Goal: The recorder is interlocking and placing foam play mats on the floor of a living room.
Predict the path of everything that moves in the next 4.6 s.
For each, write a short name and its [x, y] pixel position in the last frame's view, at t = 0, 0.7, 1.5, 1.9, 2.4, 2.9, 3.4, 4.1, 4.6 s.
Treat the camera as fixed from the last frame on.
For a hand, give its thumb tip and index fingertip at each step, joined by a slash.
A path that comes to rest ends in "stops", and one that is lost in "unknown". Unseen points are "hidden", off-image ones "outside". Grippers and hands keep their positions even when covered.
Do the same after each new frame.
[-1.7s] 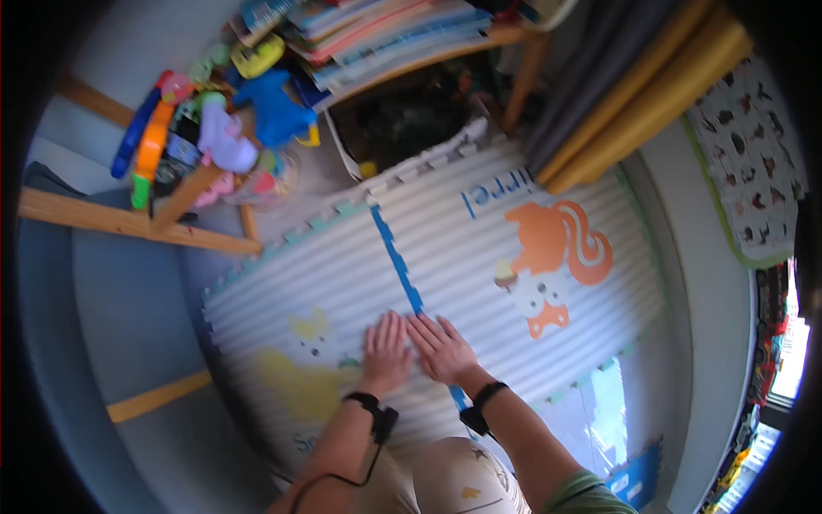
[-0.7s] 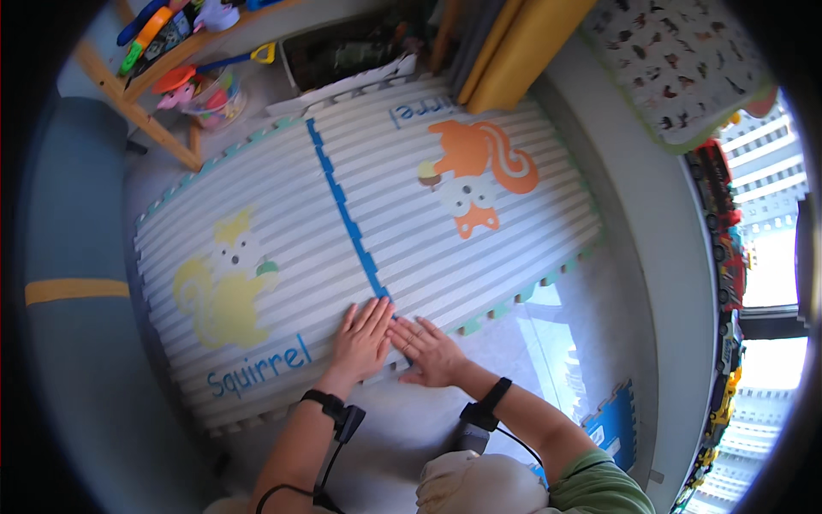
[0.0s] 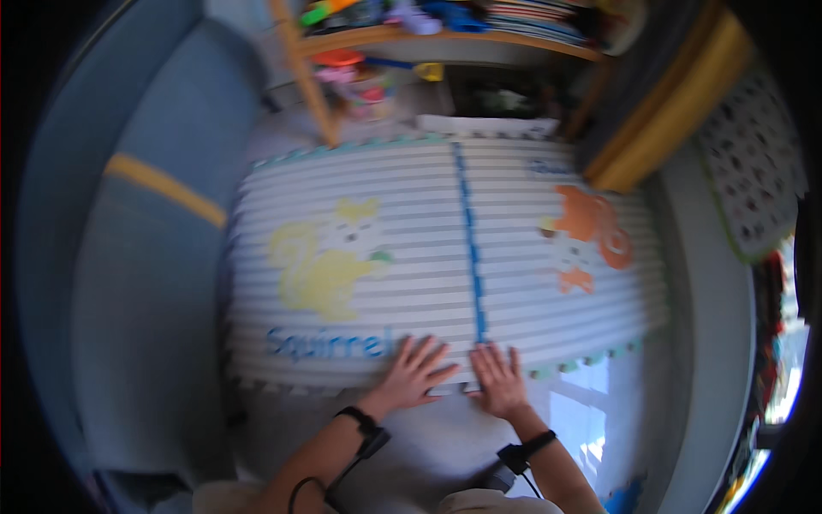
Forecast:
blue foam number mat: [622, 501] [622, 501] [622, 501] outside outside [595, 442] [586, 438] [574, 446] [562, 463]
left hand: [439, 399]/[455, 361] [431, 395]/[450, 361] [437, 383]/[458, 355] [445, 381]/[464, 355] [448, 381]/[469, 355] [500, 405]/[503, 403] [491, 415]/[492, 406] [502, 413]/[502, 406] [499, 440]/[493, 433]
right hand: [469, 393]/[475, 350] [460, 389]/[463, 347] [546, 486]/[547, 474] outside [584, 475]/[589, 466] [594, 381]/[599, 365] [583, 373]/[584, 354] [574, 364]/[580, 358] [576, 405]/[582, 390]

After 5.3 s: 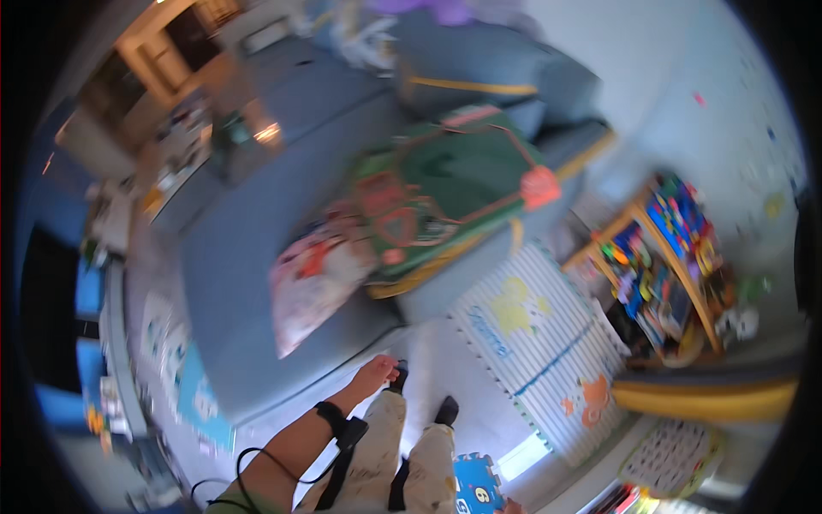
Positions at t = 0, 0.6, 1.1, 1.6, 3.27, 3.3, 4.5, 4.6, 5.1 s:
blue foam number mat: [473, 495] [427, 437] [273, 487] [289, 476] [172, 433] [173, 432] outside outside outside
left hand: [390, 362]/[394, 363] [310, 505]/[313, 504] outside outside outside outside [165, 464]/[169, 458] [166, 467]/[167, 456] [162, 482]/[164, 476]
right hand: [491, 507]/[500, 496] [475, 452]/[478, 430] [330, 469]/[328, 449] [343, 463]/[341, 449] [192, 418]/[194, 412] [192, 417]/[195, 411] outside outside outside

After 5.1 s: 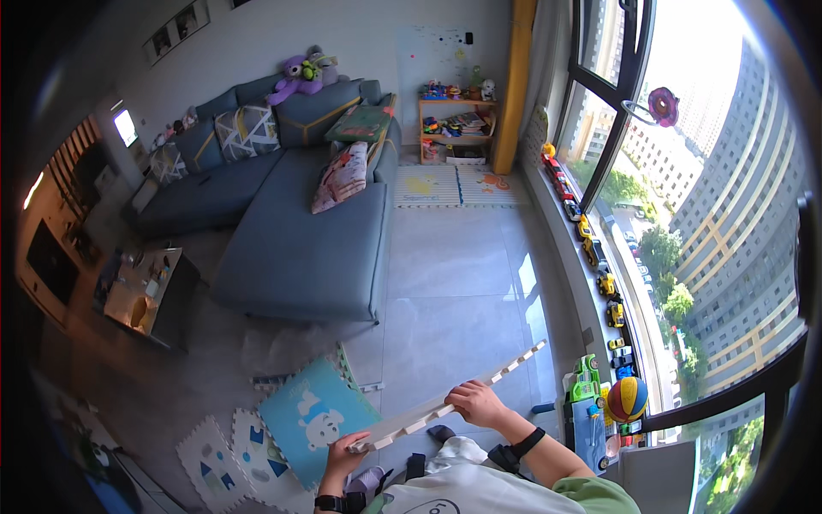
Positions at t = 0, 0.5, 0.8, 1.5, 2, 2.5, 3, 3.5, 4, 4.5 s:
blue foam number mat: [430, 414] [430, 431] [415, 431] [408, 437] [445, 436] [464, 401] [447, 298] [411, 250] [427, 242] [452, 228]
left hand: [372, 446]/[366, 430] [394, 451]/[390, 443] [385, 462]/[377, 456] [383, 474]/[375, 466] [407, 475]/[402, 465] [403, 426]/[396, 418] [356, 340]/[349, 334] [307, 294]/[307, 291] [337, 257]/[337, 263] [389, 225]/[385, 225]
right hand: [456, 404]/[451, 400] [458, 400]/[457, 393] [433, 400]/[431, 395] [424, 409]/[422, 408] [461, 416]/[457, 414] [501, 360]/[508, 335] [525, 390]/[523, 393] [495, 333]/[478, 343] [495, 320]/[481, 324] [496, 309]/[488, 319]

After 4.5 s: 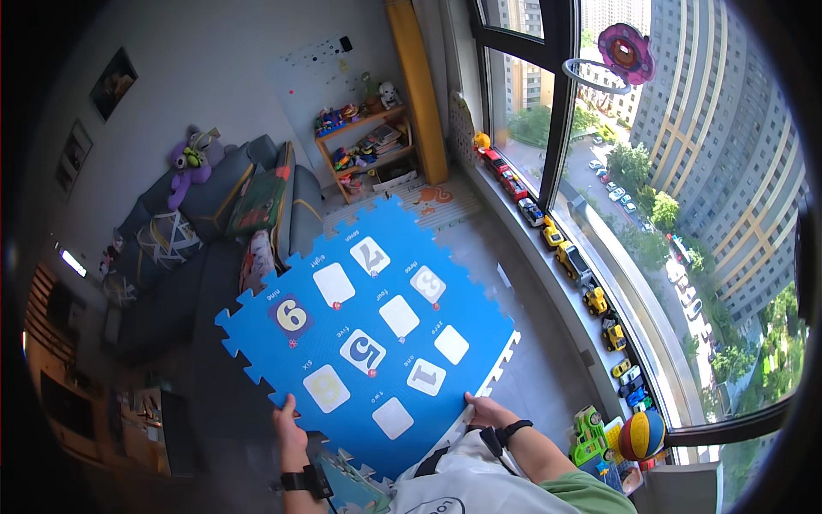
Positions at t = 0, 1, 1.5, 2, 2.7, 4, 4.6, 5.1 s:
blue foam number mat: [376, 334] [423, 282] [410, 266] [416, 283] [418, 295] [383, 293] stops
left hand: [291, 391]/[288, 388] [380, 330]/[373, 324] [367, 310]/[362, 304] [375, 323]/[371, 320] [370, 341]/[367, 337] [352, 348]/[346, 343] [352, 347]/[345, 343] [359, 303]/[353, 293]
right hand: [465, 392]/[461, 400] [487, 330]/[482, 336] [464, 309]/[459, 315] [446, 336]/[441, 341] [494, 295]/[500, 302] [448, 284]/[452, 286] [445, 281]/[454, 281] [438, 285]/[444, 285]

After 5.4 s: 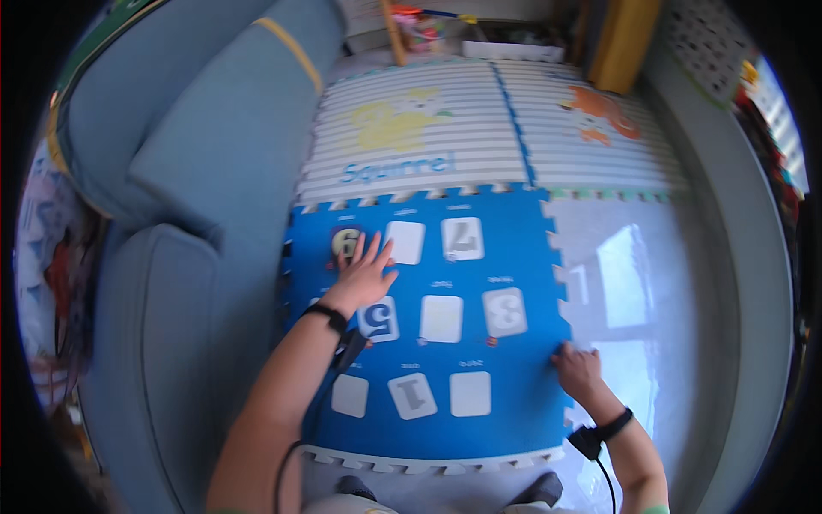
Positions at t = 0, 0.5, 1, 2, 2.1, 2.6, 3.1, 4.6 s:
blue foam number mat: [414, 316] [414, 327] [415, 331] [411, 315] [407, 314] [407, 325] [417, 332] [410, 339]
left hand: [394, 271]/[389, 239] [355, 233]/[323, 217] [352, 239]/[346, 213] [349, 253]/[337, 229] [344, 251]/[331, 229] [449, 480]/[436, 498] [427, 465]/[437, 477] [400, 478]/[408, 485]
right hand: [557, 356]/[567, 350] [558, 360]/[568, 354] [555, 365]/[568, 362] [468, 249]/[458, 225] [463, 247]/[452, 224] [465, 241]/[456, 217] [446, 225]/[440, 194] [436, 215]/[441, 209]

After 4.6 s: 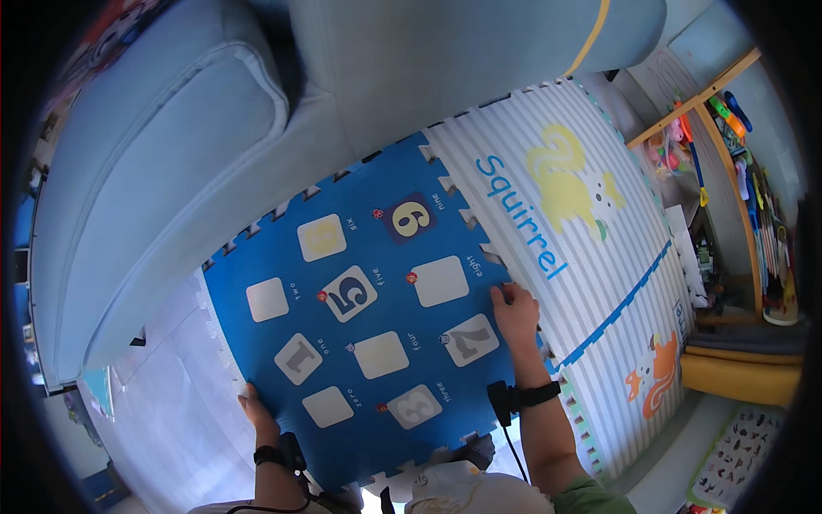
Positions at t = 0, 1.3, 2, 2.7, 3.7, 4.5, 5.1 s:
blue foam number mat: [366, 321] [451, 353] [343, 434] [284, 474] [271, 490] stops
left hand: [243, 381]/[242, 386] [239, 417]/[248, 426] outside outside [122, 495]/[126, 493] [104, 471]/[109, 470] [87, 450]/[92, 450]
right hand: [498, 287]/[506, 286] [588, 316]/[592, 330] [538, 510]/[538, 512] outside outside [132, 491]/[141, 492] [74, 380]/[78, 379]

